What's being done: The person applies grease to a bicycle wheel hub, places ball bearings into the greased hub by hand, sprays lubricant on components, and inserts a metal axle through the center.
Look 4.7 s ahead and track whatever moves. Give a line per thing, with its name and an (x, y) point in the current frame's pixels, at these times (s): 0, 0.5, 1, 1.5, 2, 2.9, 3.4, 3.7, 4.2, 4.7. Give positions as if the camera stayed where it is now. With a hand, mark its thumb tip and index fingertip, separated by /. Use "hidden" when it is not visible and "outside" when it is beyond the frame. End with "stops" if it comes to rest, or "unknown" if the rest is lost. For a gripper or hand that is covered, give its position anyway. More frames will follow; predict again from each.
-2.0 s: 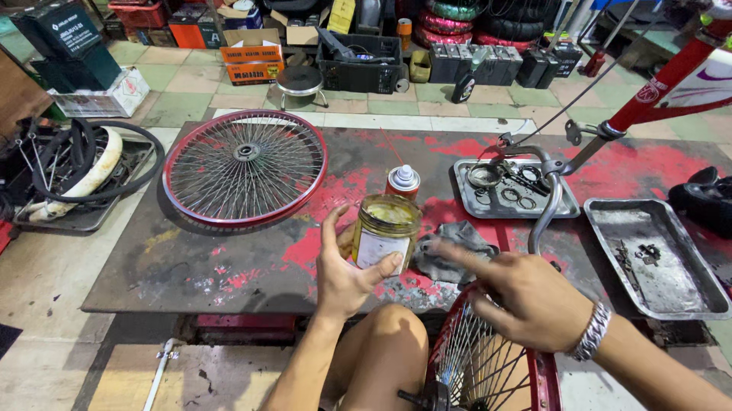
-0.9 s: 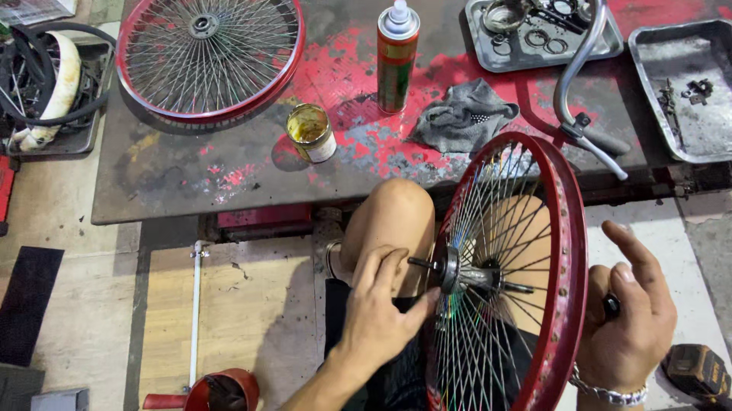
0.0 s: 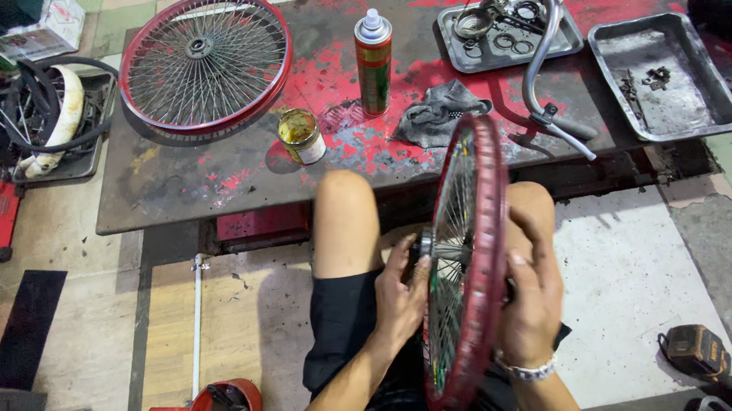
red bicycle wheel with iridescent spokes: (463, 260) (385, 248) (396, 236) (393, 243) (383, 243) (379, 251) stops
small black axle cone nut: hidden hidden (502, 263) (465, 245) (432, 228) (424, 229) (426, 233) (430, 234) hidden hidden
left hand: (426, 258)/(413, 236) (376, 259)/(386, 250) (378, 249)/(388, 238) (373, 260)/(383, 251) (375, 258)/(383, 246) (370, 255)/(384, 249) (371, 256)/(386, 251) stops
right hand: (519, 258)/(517, 216) (415, 245)/(410, 216) (506, 263)/(485, 228) (482, 237)/(467, 237) (432, 240)/(433, 219) (425, 240)/(420, 221) (440, 247)/(420, 222) (436, 246)/(421, 224) (444, 263)/(418, 227) (427, 245)/(413, 225)

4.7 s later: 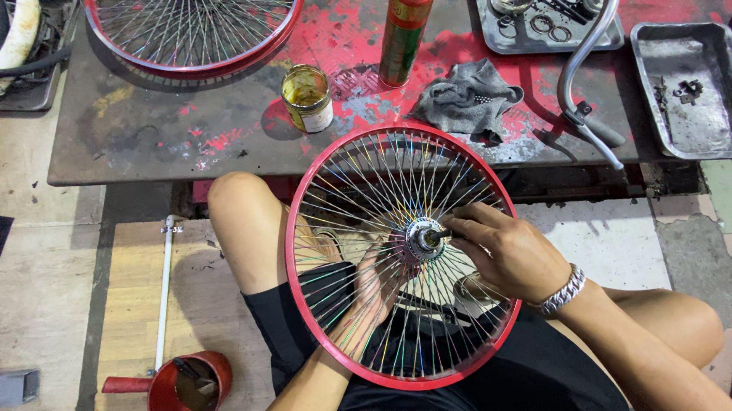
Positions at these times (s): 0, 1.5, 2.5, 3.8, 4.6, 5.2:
right hand: (457, 249)/(444, 224) (455, 252)/(453, 223) (461, 247)/(459, 220) (458, 251)/(460, 223) (459, 249)/(458, 223) (468, 258)/(452, 218)

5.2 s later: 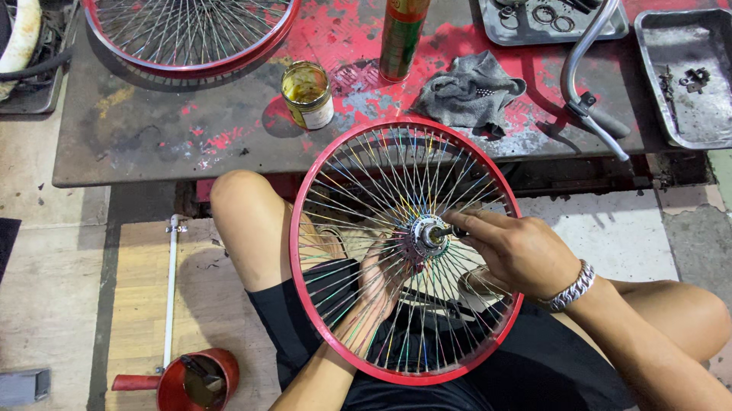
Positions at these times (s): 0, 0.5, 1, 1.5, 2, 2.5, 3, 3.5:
right hand: (469, 254)/(451, 215) (459, 246)/(454, 216) (469, 258)/(453, 221) (448, 233)/(474, 230) (448, 245)/(466, 210) (457, 250)/(457, 220) (450, 256)/(457, 213) (469, 289)/(479, 252)

